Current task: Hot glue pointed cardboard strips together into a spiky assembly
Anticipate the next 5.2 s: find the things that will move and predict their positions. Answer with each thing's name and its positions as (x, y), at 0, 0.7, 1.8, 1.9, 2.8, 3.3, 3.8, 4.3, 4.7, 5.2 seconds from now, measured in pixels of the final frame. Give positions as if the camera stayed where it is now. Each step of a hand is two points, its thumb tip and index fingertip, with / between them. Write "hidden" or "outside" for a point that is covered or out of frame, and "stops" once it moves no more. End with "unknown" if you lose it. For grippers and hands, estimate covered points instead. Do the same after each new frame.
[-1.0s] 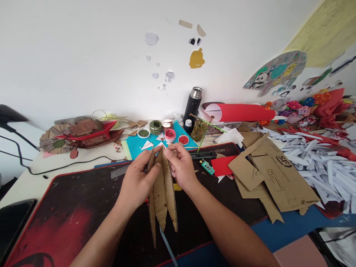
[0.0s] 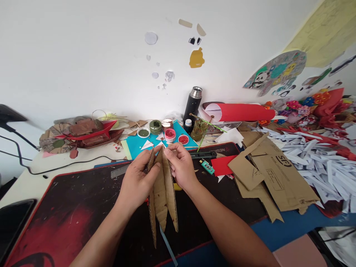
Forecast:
pointed cardboard strip assembly: (161, 193) (162, 193) (155, 190) (155, 189) (146, 178) (143, 178) (142, 180) (140, 180) (122, 195) (107, 208)
left hand: (160, 161)/(163, 147) (160, 162)/(163, 147) (154, 158)/(156, 144) (153, 157)/(156, 144) (148, 152)/(147, 144) (144, 155)/(143, 143) (142, 154)/(137, 145) (137, 154)/(132, 144) (90, 158)/(108, 132) (95, 151)/(115, 138)
right hand: (164, 148)/(167, 154) (164, 148)/(167, 153) (156, 144)/(161, 151) (156, 144)/(161, 151) (149, 158)/(152, 156) (141, 162)/(150, 158) (136, 165)/(147, 160) (140, 167)/(146, 157) (129, 182)/(129, 169) (117, 197)/(124, 186)

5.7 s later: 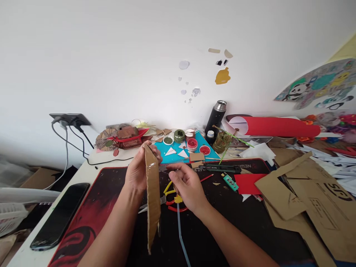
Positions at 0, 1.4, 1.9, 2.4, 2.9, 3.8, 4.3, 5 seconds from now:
pointed cardboard strip assembly: (153, 193) (198, 182) (193, 183) (183, 182) (176, 186) (172, 185) (169, 188) (168, 189)
left hand: (146, 147)/(150, 145) (178, 162)/(185, 156) (184, 167)/(187, 158) (168, 152)/(180, 150) (162, 149)/(175, 148) (161, 150)/(169, 149) (156, 147)/(163, 151) (158, 146)/(160, 153)

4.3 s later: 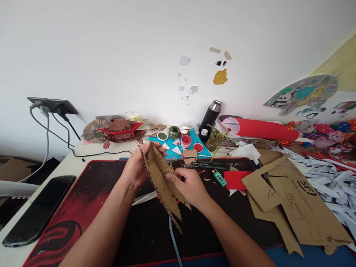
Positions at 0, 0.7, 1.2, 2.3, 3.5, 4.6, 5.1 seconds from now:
pointed cardboard strip assembly: (163, 182) (161, 183) (166, 177) (171, 177) (175, 172) (171, 176) (171, 178)
left hand: (152, 140)/(158, 146) (154, 140)/(156, 147) (143, 132)/(160, 136) (170, 153)/(177, 152) (176, 158)/(181, 155) (183, 164)/(177, 160) (184, 165)/(178, 162)
right hand: (166, 174)/(179, 185) (167, 177)/(178, 187) (173, 171)/(182, 183) (183, 164)/(184, 175) (183, 158)/(185, 167) (182, 163)/(183, 171) (182, 163)/(183, 173)

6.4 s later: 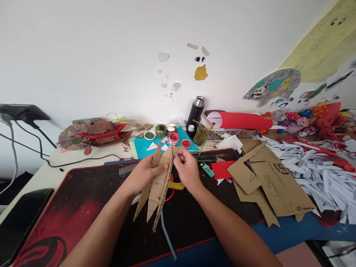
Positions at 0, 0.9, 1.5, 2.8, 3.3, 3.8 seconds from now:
pointed cardboard strip assembly: (157, 182) (149, 179) (151, 176) (143, 164) (142, 164) (145, 163)
yellow hot glue gun: (172, 185) (172, 185) (172, 185) (163, 187) (163, 183) (192, 161)
left hand: (172, 166)/(169, 157) (160, 162)/(155, 158) (165, 158)/(157, 156) (149, 148)/(145, 144) (148, 147)/(145, 143) (150, 147)/(149, 144)
right hand: (171, 155)/(175, 159) (175, 155)/(180, 161) (179, 153)/(186, 164) (168, 191)/(169, 175) (171, 187)/(168, 177) (191, 158)/(188, 162)

